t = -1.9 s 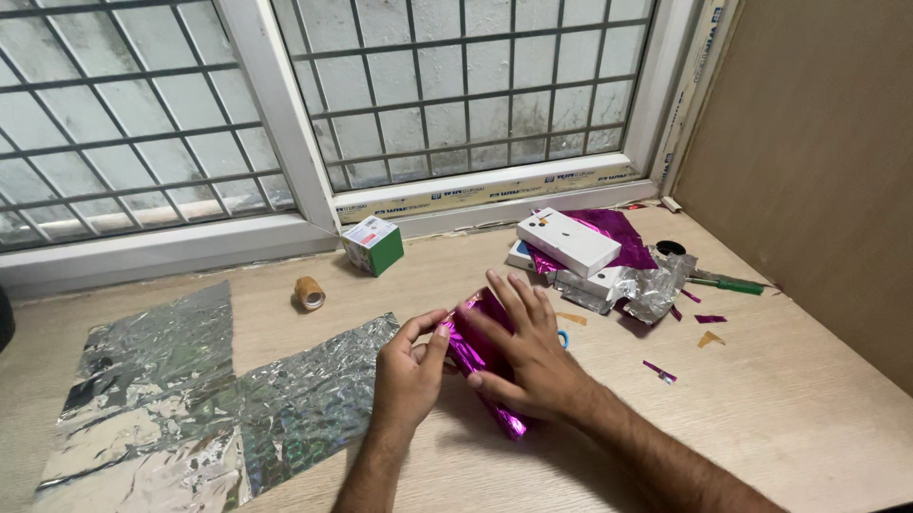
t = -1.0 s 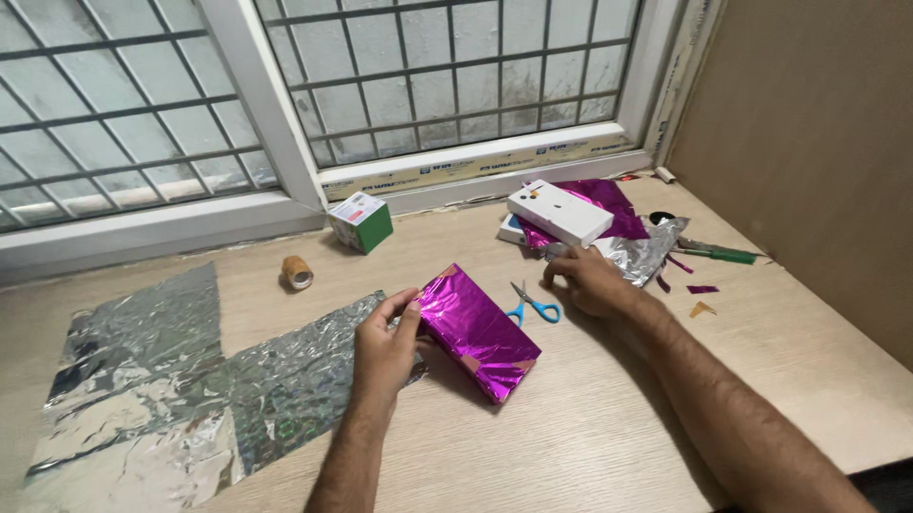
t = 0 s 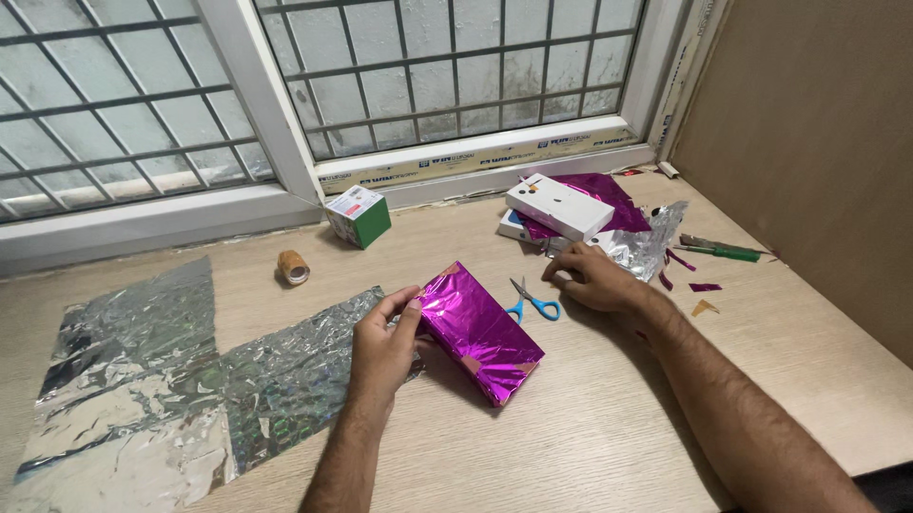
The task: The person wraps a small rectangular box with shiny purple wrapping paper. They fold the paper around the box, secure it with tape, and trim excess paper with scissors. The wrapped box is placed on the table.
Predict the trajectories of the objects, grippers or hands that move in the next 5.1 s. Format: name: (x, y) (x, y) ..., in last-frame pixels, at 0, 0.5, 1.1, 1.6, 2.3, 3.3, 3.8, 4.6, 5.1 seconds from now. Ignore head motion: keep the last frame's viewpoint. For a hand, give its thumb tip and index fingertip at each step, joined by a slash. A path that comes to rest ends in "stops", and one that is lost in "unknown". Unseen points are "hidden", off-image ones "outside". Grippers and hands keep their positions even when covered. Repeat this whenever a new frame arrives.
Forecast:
box wrapped in shiny purple paper: (478, 332) (478, 331) (478, 333) (476, 330) (482, 329) (481, 304) (476, 303) (471, 298) (470, 298)
small piece of brown tape: hidden hidden hidden (560, 266) (520, 292) (482, 315) (488, 313) hidden hidden
left hand: (418, 302)/(421, 290) (416, 302)/(420, 290) (416, 303)/(421, 290) (414, 302)/(418, 291) (420, 305)/(422, 298) (452, 312)/(443, 308) (446, 311)/(436, 308) (421, 306)/(411, 304) (419, 305)/(411, 305)
right hand: (556, 284)/(548, 279) (551, 283)/(554, 283) (553, 288)/(552, 286) (563, 265)/(559, 269) (523, 283)/(520, 279) (486, 317)/(485, 303) (502, 312)/(486, 298) (462, 435)/(443, 420) (460, 425)/(439, 409)

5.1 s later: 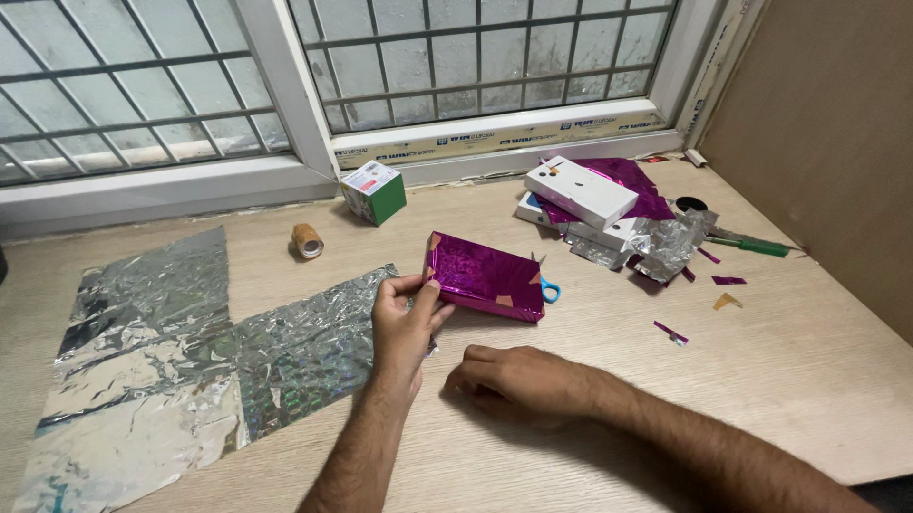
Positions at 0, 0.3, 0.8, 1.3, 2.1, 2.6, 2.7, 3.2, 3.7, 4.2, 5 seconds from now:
box wrapped in shiny purple paper: (485, 276) (485, 276) (476, 275) (481, 283) (460, 255) (464, 251) (464, 249) (469, 245) (469, 248) (461, 255) (463, 256)
small piece of brown tape: hidden hidden (493, 320) (495, 319) (494, 286) (490, 286) (489, 287) (490, 287) (490, 287) (481, 296) (475, 296)
left hand: (433, 281)/(424, 281) (431, 281)/(423, 281) (436, 293)/(394, 269) (457, 294)/(422, 280) (470, 297)/(416, 267) (481, 301)/(425, 268) (483, 300)/(427, 268) (487, 298)/(433, 264) (481, 294)/(428, 268) (472, 290)/(415, 273) (462, 289)/(412, 276)
right hand: (470, 402)/(450, 386) (479, 408)/(471, 399) (491, 323)/(477, 306) (493, 325)/(480, 300) (513, 279)/(514, 261) (505, 279)/(512, 261) (505, 278)/(511, 260) (503, 279)/(508, 263) (504, 279)/(504, 265) (496, 289)/(500, 272) (493, 295)/(509, 244)

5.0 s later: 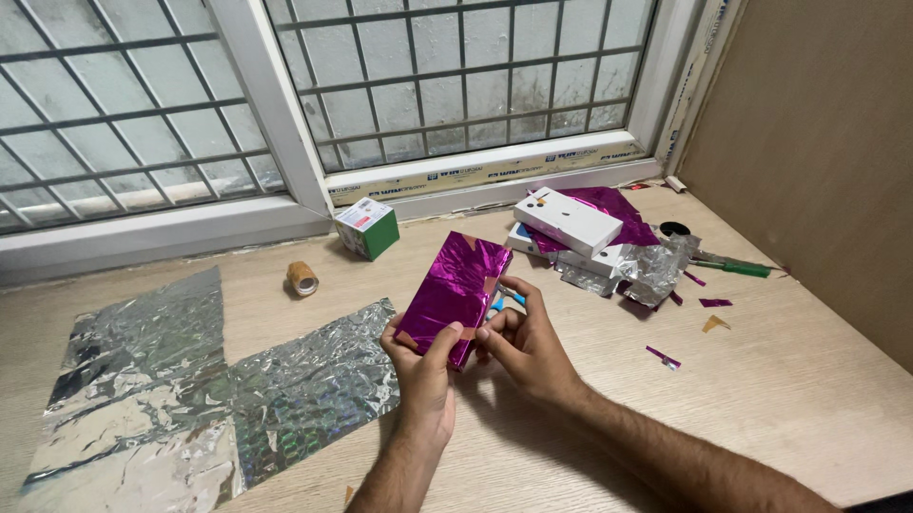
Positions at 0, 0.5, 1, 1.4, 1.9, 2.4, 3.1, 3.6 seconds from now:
box wrapped in shiny purple paper: (455, 295) (456, 298) (466, 294) (469, 293) (470, 299) (483, 353) (497, 361) (475, 316)
small piece of brown tape: (468, 333) (467, 335) (469, 329) (473, 329) (492, 334) (520, 383) hidden hidden
left hand: (454, 327)/(406, 316) (455, 331)/(411, 320) (452, 326)/(418, 313) (459, 327)/(425, 311) (452, 321)/(434, 311) (450, 318)/(456, 330) (437, 312)/(437, 311) (408, 295)/(405, 290)
right hand: (485, 332)/(499, 281) (482, 334)/(503, 276) (487, 325)/(510, 271) (485, 334)/(486, 279) (504, 316)/(488, 300) (504, 309)/(488, 319) (518, 303)/(500, 313) (513, 332)/(505, 290)

